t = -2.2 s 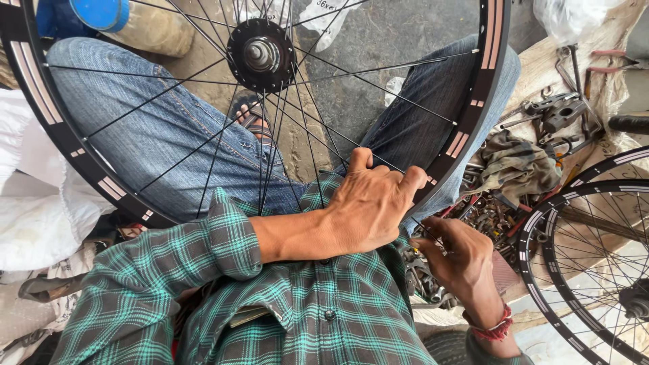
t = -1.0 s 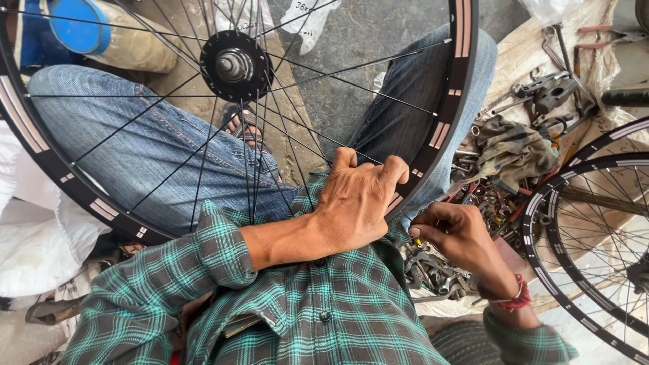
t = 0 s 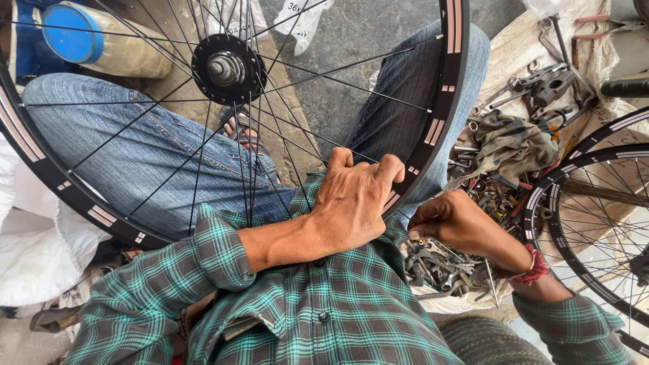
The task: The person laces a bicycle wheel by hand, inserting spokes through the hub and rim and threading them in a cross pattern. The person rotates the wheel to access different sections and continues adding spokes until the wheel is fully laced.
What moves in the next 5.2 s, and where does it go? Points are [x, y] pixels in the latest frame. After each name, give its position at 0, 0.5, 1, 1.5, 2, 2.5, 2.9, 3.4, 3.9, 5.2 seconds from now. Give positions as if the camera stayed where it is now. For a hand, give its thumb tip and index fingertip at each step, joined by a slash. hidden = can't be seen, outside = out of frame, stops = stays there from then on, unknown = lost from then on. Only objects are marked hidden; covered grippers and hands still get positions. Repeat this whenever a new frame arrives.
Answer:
left hand: [387, 194]/[394, 175] [370, 193]/[389, 174] [370, 193]/[393, 180] [372, 196]/[397, 175] [370, 198]/[395, 178] [369, 198]/[393, 179] [370, 197]/[395, 180] [393, 199]/[400, 187] [382, 195]/[407, 172] [393, 200]/[402, 191]
right hand: [410, 234]/[411, 230] [485, 145]/[483, 152] [437, 99]/[437, 96] [429, 233]/[415, 225] [423, 235]/[416, 228] [419, 236]/[420, 228] [420, 237]/[418, 224] [426, 236]/[413, 225] [422, 233]/[415, 226] [288, 148]/[296, 117]

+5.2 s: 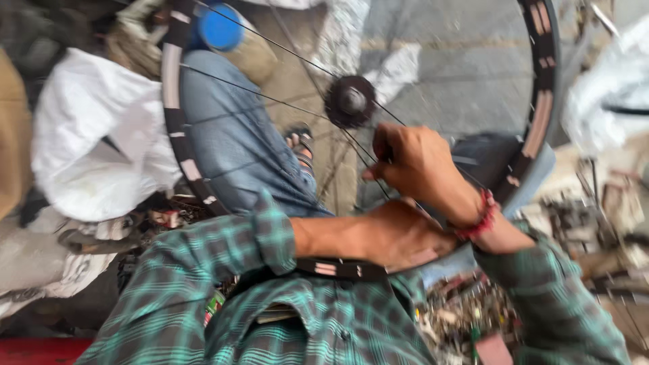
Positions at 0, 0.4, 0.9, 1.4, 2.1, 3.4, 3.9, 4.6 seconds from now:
thin spoke nipple tool: hidden [373, 177] [372, 174] [370, 181] [373, 190] [364, 186] [370, 191] [368, 193]
left hand: [431, 254]/[440, 249] [410, 245]/[443, 239] [411, 243]/[425, 237] [428, 247]/[449, 235] [425, 265]/[459, 235] [349, 40]/outside outside [401, 31]/outside
right hand: [363, 174]/[383, 153] [372, 180]/[381, 165] [375, 193]/[399, 167] [373, 198]/[401, 167] [371, 202]/[393, 175] [374, 197]/[396, 173] [374, 201]/[392, 180] [372, 203]/[389, 183]

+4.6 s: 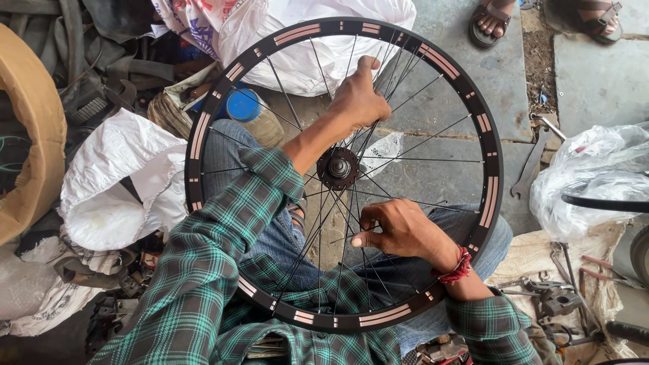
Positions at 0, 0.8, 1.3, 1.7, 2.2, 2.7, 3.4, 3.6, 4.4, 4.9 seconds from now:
left hand: [383, 113]/[375, 67] [378, 105]/[380, 91] [336, 102]/[324, 81] [329, 99]/[320, 83] [330, 101]/[309, 79] [324, 97]/[302, 67] [311, 100]/[256, 60] [314, 88]/[247, 54] [280, 28]/[264, 11] [367, 29]/[363, 15]

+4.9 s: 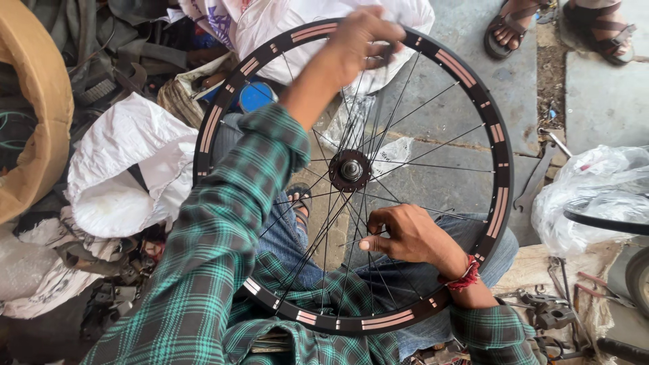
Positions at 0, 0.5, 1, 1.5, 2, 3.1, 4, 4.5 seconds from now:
left hand: [391, 35]/[386, 20] [417, 76]/[413, 56] [400, 99]/[400, 80] [406, 97]/[405, 80] [402, 86]/[392, 63] [387, 296]/[411, 293] [399, 304]/[423, 296] [407, 313]/[423, 299]
right hand: [359, 248]/[376, 235] [360, 248]/[377, 234] [359, 248]/[377, 235] [358, 247]/[376, 236] [361, 244]/[377, 230] [365, 242]/[388, 230] [362, 242]/[396, 231] [362, 244]/[387, 230]

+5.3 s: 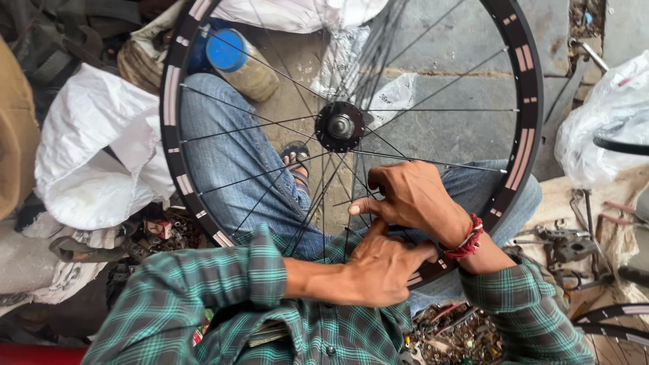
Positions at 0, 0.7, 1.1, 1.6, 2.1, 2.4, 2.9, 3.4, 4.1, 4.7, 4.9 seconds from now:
black spoked bicycle wheel: [340, 127] [342, 126] [342, 125] [344, 121] [346, 120] [345, 119] [349, 123] [348, 126] [350, 126] [353, 122] [347, 124]
left hand: [397, 277]/[427, 257] [400, 279]/[428, 256] [400, 273]/[433, 251] [403, 269]/[427, 252] [396, 265]/[431, 248] [400, 264]/[432, 247] [408, 269]/[434, 254] [404, 278]/[439, 254] [421, 275]/[438, 258] [325, 229]/[331, 200] [304, 231]/[305, 194]
right hand: [351, 212]/[380, 191] [353, 211]/[379, 191] [349, 209]/[381, 189] [359, 206]/[388, 186] [358, 204]/[396, 186] [359, 201]/[395, 185] [359, 205]/[390, 186] [357, 209]/[388, 190] [360, 207]/[389, 191] stops

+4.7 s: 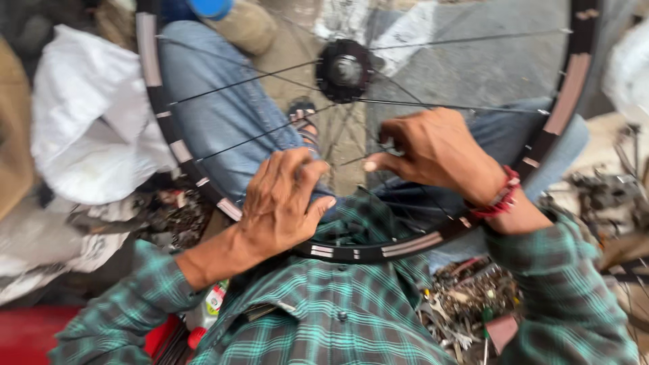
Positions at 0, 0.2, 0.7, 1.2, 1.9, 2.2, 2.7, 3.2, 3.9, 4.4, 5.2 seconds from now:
black spoked bicycle wheel: [345, 71] [339, 74] [343, 75] [345, 67] [356, 72] [351, 63] [355, 55] [347, 79] [333, 72] [344, 46] [356, 75]
left hand: [322, 201]/[324, 169] [300, 203]/[297, 161] [273, 149]/[277, 137] [359, 222]/[369, 214] [364, 233]/[362, 213] [368, 225]/[366, 205] [398, 218]/[391, 202] [406, 227]/[390, 216] [403, 225]/[391, 214] [402, 211]/[404, 200] [405, 212]/[410, 195]
right hand: [364, 168]/[397, 145] [362, 170]/[393, 149] [367, 170]/[393, 150] [367, 165]/[392, 144] [431, 168]/[442, 153] [541, 144]/[566, 139] [543, 95]/[579, 76] [534, 89]/[563, 73] [248, 71]/[289, 17] [291, 54]/outside [463, 168]/[463, 164]

